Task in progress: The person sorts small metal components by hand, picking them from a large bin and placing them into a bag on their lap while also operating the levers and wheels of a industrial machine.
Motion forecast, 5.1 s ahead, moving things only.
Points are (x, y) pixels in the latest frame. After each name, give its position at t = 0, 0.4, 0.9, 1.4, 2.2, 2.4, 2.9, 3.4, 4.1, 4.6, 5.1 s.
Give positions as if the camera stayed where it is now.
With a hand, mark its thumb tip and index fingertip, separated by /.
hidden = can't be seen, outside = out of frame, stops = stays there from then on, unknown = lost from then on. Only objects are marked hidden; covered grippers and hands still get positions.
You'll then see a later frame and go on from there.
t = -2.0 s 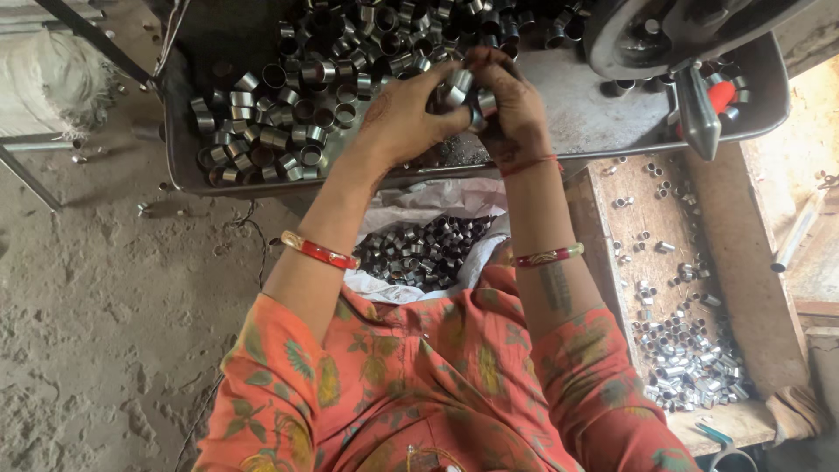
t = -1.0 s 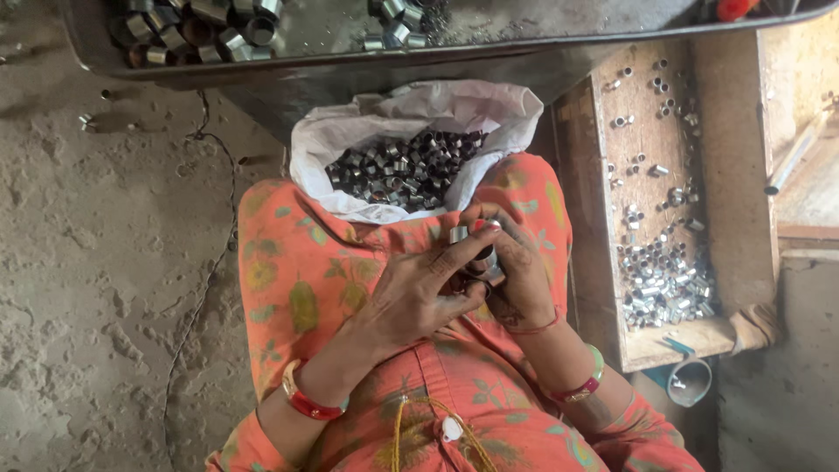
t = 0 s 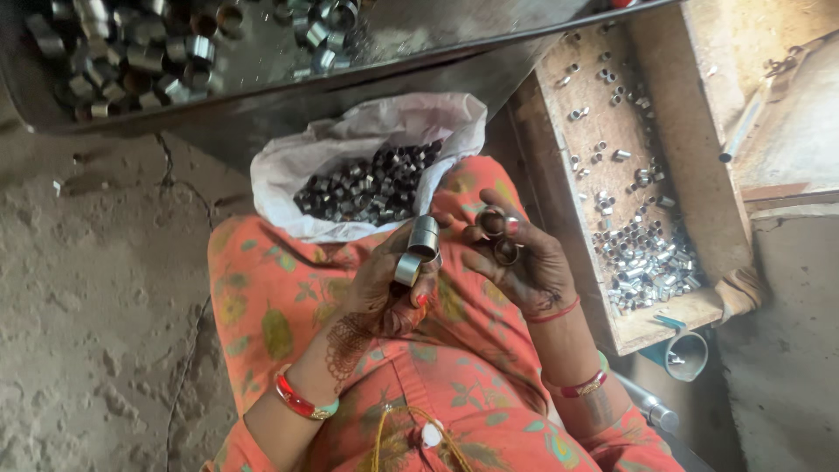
handful of shiny metal rings: (417, 252) (468, 236) outside outside (497, 186) (462, 189) (412, 191) (410, 192) (400, 202) (396, 179) hidden
shiny metal ring: (492, 223) (637, 159) outside outside hidden hidden hidden hidden hidden hidden hidden
left hand: (393, 250)/(442, 223) (458, 216)/(505, 202) outside outside (513, 195)/(494, 120) (462, 198)/(438, 152) (390, 195)/(400, 150) (406, 200)/(391, 186) (395, 216)/(394, 208) (366, 201)/(380, 192) (231, 80)/(102, 4)
right hand: (512, 229)/(485, 199) (654, 178)/(648, 137) outside outside (516, 142)/(489, 146) (478, 165)/(455, 169) (441, 164)/(403, 155) (421, 191)/(404, 164) (405, 214)/(394, 179) (407, 182)/(398, 144) (484, 24)/outside

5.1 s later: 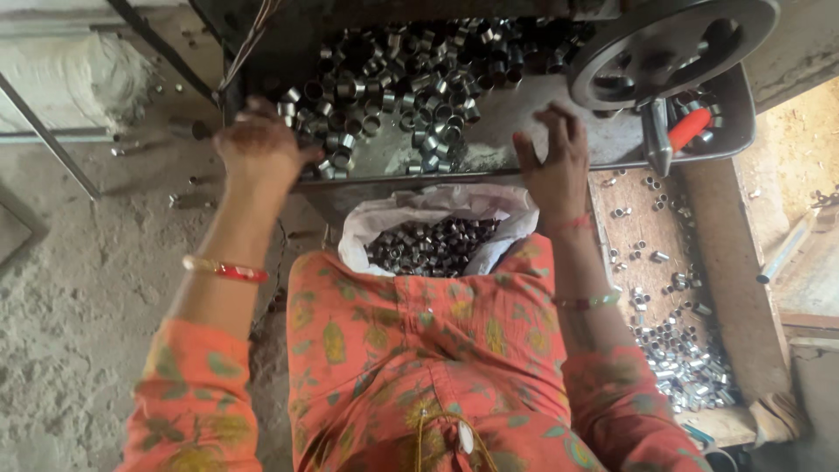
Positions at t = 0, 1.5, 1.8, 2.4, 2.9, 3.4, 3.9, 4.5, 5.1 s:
left hand: (323, 152)/(252, 94) (378, 123)/(361, 112) (375, 120)/(363, 101) (307, 124)/(300, 121) (298, 123)/(293, 123) (303, 114)/(298, 115) (303, 111)/(298, 109) (319, 124)/(310, 109) (308, 126)/(304, 126)
right hand: (521, 138)/(540, 117) (494, 61)/(522, 46) (501, 37)/(521, 29) (448, 51)/(459, 44) (484, 62)/(498, 59) (527, 30)/(543, 17) (518, 16)/outside (483, 30)/(494, 13) (435, 80)/(432, 58)

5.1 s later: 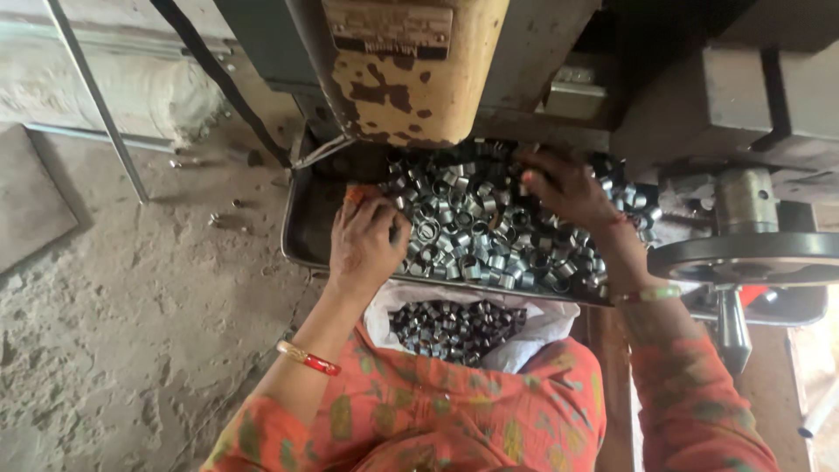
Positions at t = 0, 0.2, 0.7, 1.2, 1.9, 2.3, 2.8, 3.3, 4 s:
left hand: (399, 213)/(395, 212) (396, 211)/(393, 208) (392, 219)/(387, 217) (396, 222)/(393, 219) (410, 212)/(409, 209) (403, 222)/(399, 219) (398, 227)/(393, 225) (402, 219)/(395, 216) (400, 232)/(394, 228)
right hand: (529, 181)/(531, 157) (542, 141)/(554, 128) (543, 96)/(557, 85) (529, 96)/(538, 85) (514, 96)/(517, 86) (523, 84)/(505, 75) (482, 153)/(498, 128) (469, 143)/(481, 121) (435, 105)/(411, 106)

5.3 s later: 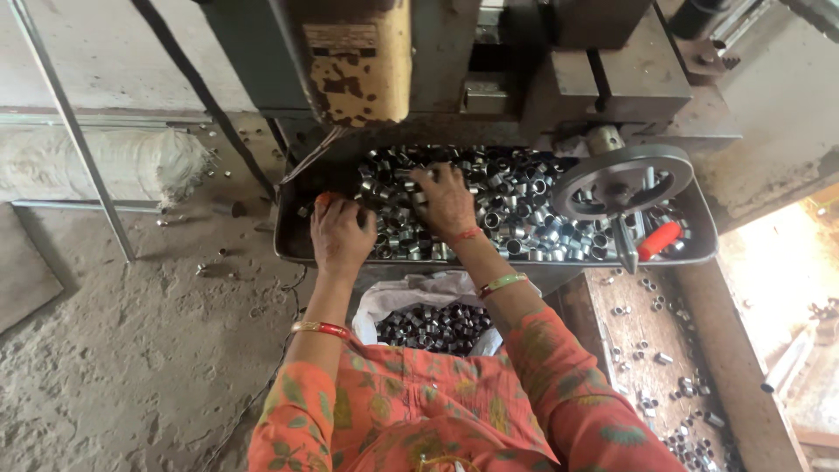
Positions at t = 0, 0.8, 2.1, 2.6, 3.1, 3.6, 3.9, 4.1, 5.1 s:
handful of shiny metal rings: hidden (442, 274) (479, 316) (463, 319) (458, 324) (465, 320) (452, 322) (452, 319) (438, 319)
left hand: (367, 209)/(357, 210) (417, 264)/(437, 262) (454, 301)/(453, 299) (438, 301)/(460, 305) (441, 304)/(458, 303) (455, 307)/(458, 300) (455, 305)/(458, 296) (443, 298)/(445, 288) (438, 298)/(445, 290)
right hand: (418, 201)/(411, 175) (432, 270)/(438, 245) (493, 312)/(483, 292) (456, 318)/(458, 297) (484, 306)/(479, 295) (497, 305)/(478, 296) (490, 306)/(472, 300) (490, 306)/(469, 299) (470, 310)/(458, 304)

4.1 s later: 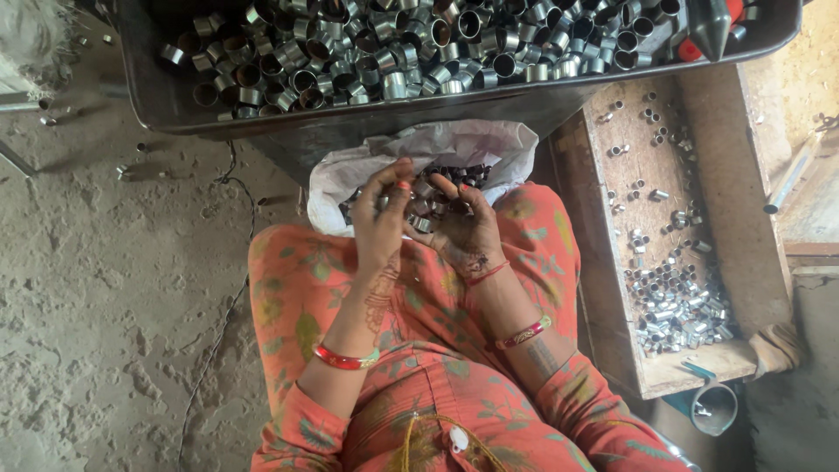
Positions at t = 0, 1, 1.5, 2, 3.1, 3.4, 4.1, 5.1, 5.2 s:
handful of shiny metal rings: (419, 210) (403, 209) (369, 212) (382, 218) (399, 203) (397, 212) hidden hidden hidden
handful of shiny metal rings: hidden hidden hidden hidden (440, 157) (449, 173) (405, 199) (411, 197) (418, 187)
left hand: (404, 184)/(406, 170) (398, 186)/(406, 173) (353, 180)/(380, 170) (370, 188)/(398, 177) (419, 190)/(418, 168) (428, 202)/(422, 187) (381, 185)/(404, 189) (392, 176)/(408, 174) (398, 176)/(409, 168)
right hand: (466, 187)/(438, 181) (442, 190)/(427, 184) (423, 200)/(446, 159) (438, 68)/outside (452, 137)/(432, 136) (461, 152)/(443, 156) (417, 187)/(403, 172) (458, 186)/(447, 172) (472, 173)/(464, 161)

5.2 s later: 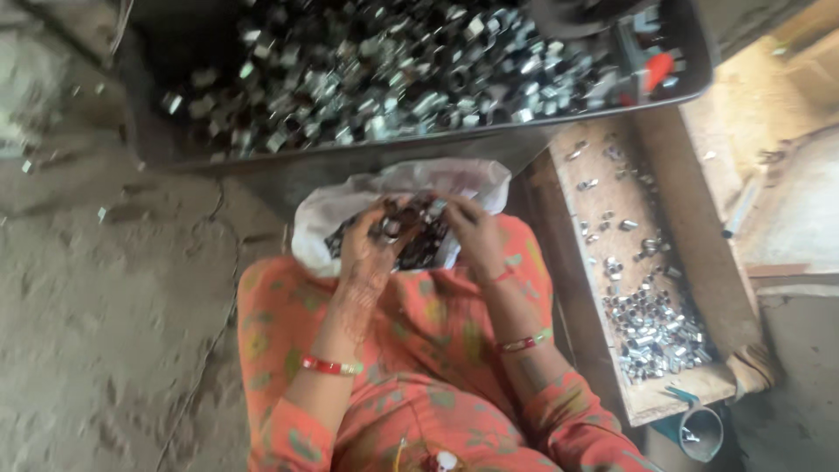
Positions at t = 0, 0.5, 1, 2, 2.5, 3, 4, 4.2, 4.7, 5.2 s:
handful of shiny metal rings: (397, 223) (410, 223) (392, 226) (374, 230) (386, 248) hidden hidden hidden hidden hidden
handful of shiny metal rings: hidden hidden hidden (504, 57) (445, 160) (428, 216) (433, 227) (441, 227) (446, 231) (393, 265)
left hand: (378, 213)/(388, 206) (399, 220)/(390, 201) (383, 208)/(393, 209) (357, 211)/(382, 201) (382, 206)/(402, 202) (404, 228)/(410, 210) (408, 232)/(397, 209) (387, 219)/(380, 200) (398, 225)/(413, 219) (367, 241)/(393, 238)
right hand: (447, 208)/(439, 197) (428, 219)/(425, 202) (492, 145)/(500, 122) (517, 40)/(509, 39) (482, 136)/(453, 138) (451, 202)/(436, 200) (449, 213)/(430, 214) (453, 215)/(432, 213) (453, 224)/(439, 210) (404, 261)/(378, 223)

